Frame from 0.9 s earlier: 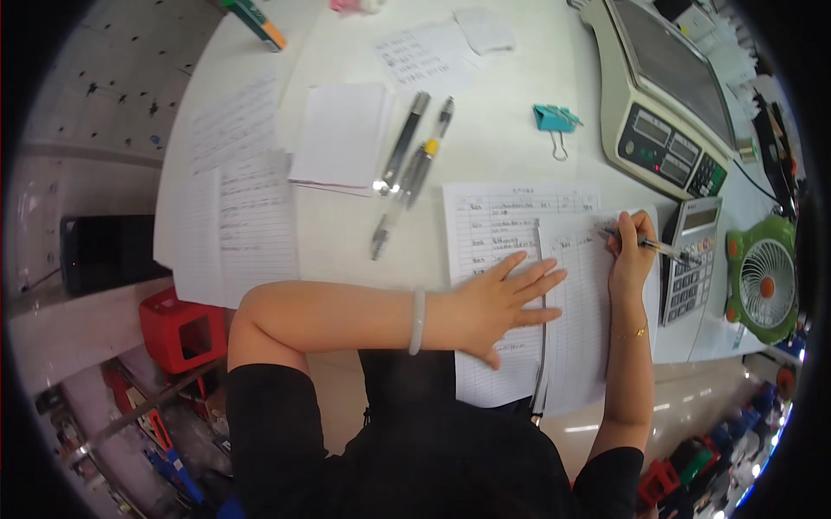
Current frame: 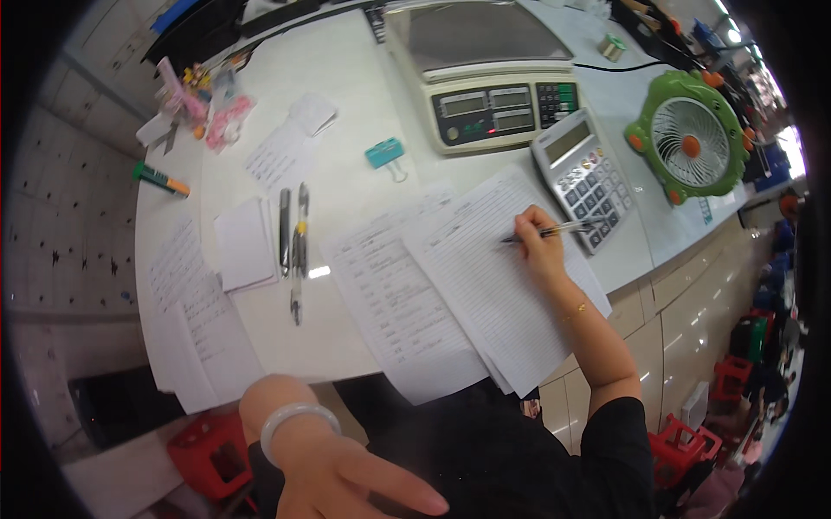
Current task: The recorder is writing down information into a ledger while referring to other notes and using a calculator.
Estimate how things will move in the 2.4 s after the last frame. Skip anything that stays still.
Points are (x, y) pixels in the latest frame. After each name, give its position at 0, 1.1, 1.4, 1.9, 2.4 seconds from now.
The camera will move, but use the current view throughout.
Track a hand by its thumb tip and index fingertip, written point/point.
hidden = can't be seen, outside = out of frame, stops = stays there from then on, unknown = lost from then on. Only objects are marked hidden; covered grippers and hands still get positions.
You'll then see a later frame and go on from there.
black gel pen with clear barrel: (554, 230) (536, 216) (516, 203) stops
right hand: (516, 218)/(521, 234) (497, 206)/(500, 216) (468, 208)/(485, 213) (473, 212)/(493, 219) (474, 211)/(494, 219)

